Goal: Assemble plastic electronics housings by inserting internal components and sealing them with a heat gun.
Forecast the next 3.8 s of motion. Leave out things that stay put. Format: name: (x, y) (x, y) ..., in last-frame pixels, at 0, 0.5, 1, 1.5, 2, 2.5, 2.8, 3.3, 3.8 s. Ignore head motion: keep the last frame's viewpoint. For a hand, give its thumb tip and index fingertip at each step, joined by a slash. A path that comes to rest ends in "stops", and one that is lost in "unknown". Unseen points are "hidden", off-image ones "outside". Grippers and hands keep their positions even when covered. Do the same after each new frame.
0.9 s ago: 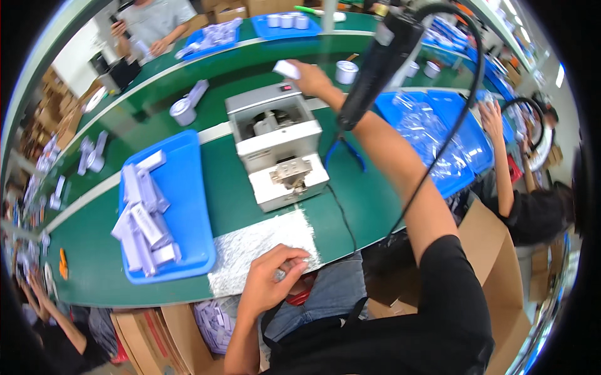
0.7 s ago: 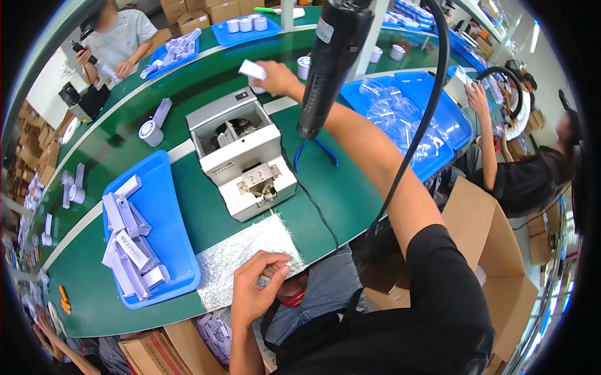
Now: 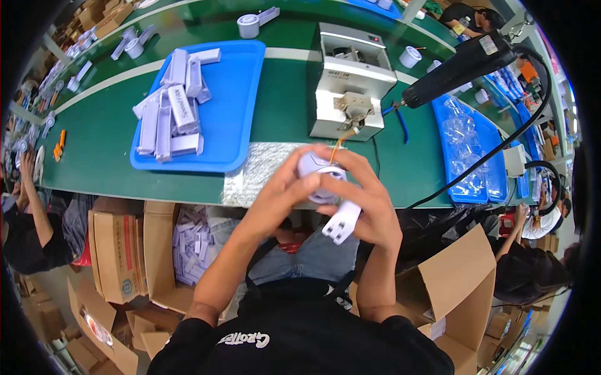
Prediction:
white Speed FAN handle housing: (343, 220) (385, 170) (367, 169) (370, 145) (347, 149) (339, 156) (340, 155) (333, 142) (343, 139)
round lavender fan head with wires: (321, 176) (296, 162) (300, 161) (297, 164) (292, 161) (312, 166) stops
left hand: (319, 177)/(323, 144) (305, 174)/(312, 147) (311, 163)/(314, 153) (310, 156)/(312, 149) (308, 175)/(298, 134) (319, 186)/(319, 140) (322, 189)/(321, 144) (326, 182)/(320, 145) (327, 178)/(323, 142)
right hand: (328, 209)/(324, 177) (390, 159)/(376, 157) (378, 160)/(362, 151) (375, 154)/(381, 128) (343, 162)/(352, 127) (341, 173)/(340, 137) (340, 170)/(340, 136) (353, 167)/(351, 165) (335, 165)/(335, 154)

